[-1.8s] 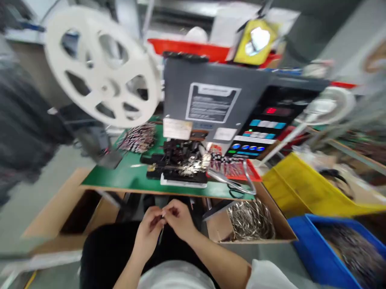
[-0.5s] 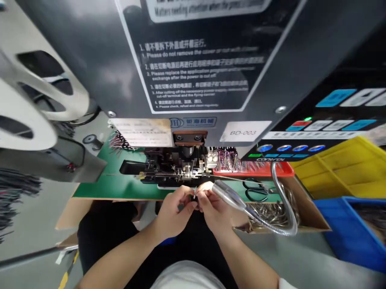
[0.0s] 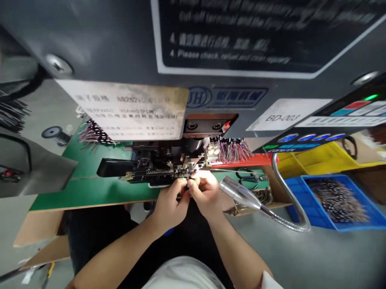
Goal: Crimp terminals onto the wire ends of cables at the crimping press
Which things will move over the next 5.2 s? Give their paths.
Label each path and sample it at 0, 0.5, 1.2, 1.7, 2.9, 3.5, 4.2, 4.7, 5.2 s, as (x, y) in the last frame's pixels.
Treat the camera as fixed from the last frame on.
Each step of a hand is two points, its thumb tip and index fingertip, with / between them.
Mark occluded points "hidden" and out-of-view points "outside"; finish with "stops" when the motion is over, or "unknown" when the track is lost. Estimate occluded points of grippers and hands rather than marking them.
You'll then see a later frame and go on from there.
right hand: (190, 181)/(191, 177) (186, 182)/(184, 178) (186, 182)/(189, 188) (187, 180)/(183, 176) (186, 182)/(182, 178) (187, 181)/(190, 184) (187, 181)/(182, 178) (186, 181)/(183, 179) (187, 182)/(185, 181)

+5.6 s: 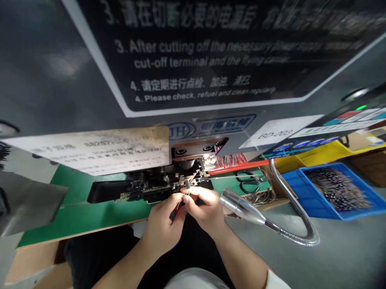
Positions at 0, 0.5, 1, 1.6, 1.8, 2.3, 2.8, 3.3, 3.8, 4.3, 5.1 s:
right hand: (185, 196)/(181, 193) (185, 195)/(186, 195) (185, 195)/(181, 194) (182, 195)/(181, 190) (183, 195)/(188, 201) (183, 195)/(180, 190) (184, 197)/(190, 204) (186, 197)/(181, 191) (186, 199)/(178, 194) (183, 197)/(180, 192) (186, 197)/(185, 199)

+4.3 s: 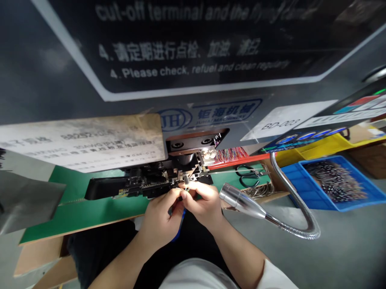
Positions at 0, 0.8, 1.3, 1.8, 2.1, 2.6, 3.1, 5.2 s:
left hand: (181, 200)/(185, 199) (182, 201)/(185, 201) (181, 200)/(187, 197) (180, 199)/(185, 195) (183, 201)/(187, 200) (182, 200)/(188, 199) (180, 198)/(184, 195) (87, 242)/(95, 231)
right hand: (183, 192)/(179, 187) (185, 193)/(185, 194) (183, 192)/(181, 188) (183, 191)/(183, 189) (185, 195)/(183, 194) (184, 196)/(181, 189) (181, 194)/(178, 187) unknown

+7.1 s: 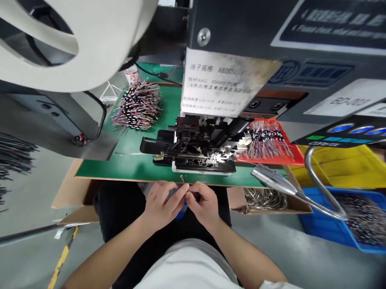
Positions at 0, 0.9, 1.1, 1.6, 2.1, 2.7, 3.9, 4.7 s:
short cable with multicolored wire ends: (186, 189) (189, 187) (192, 197) (221, 179) (212, 173) (210, 171) stops
left hand: (180, 195)/(188, 186) (192, 190)/(194, 192) (201, 196)/(196, 201) (230, 176)/(227, 177) (215, 175)/(218, 170) (212, 175)/(216, 171) (212, 177)/(215, 174) (210, 173)/(215, 170)
right hand: (185, 194)/(186, 196) (191, 186)/(193, 188) (194, 195)/(199, 197) (225, 167)/(227, 182) (217, 166)/(217, 167) (211, 166)/(210, 162) (213, 169)/(213, 168) (213, 166)/(213, 164)

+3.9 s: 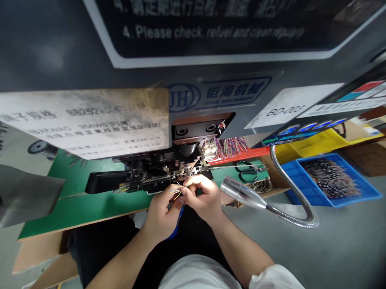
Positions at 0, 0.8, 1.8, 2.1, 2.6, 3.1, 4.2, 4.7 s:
right hand: (183, 188)/(183, 186) (183, 185)/(183, 182) (184, 185)/(183, 182) (185, 187)/(180, 187) (183, 185)/(179, 180) (184, 185)/(183, 183) (182, 188)/(182, 180) (184, 190)/(181, 183)

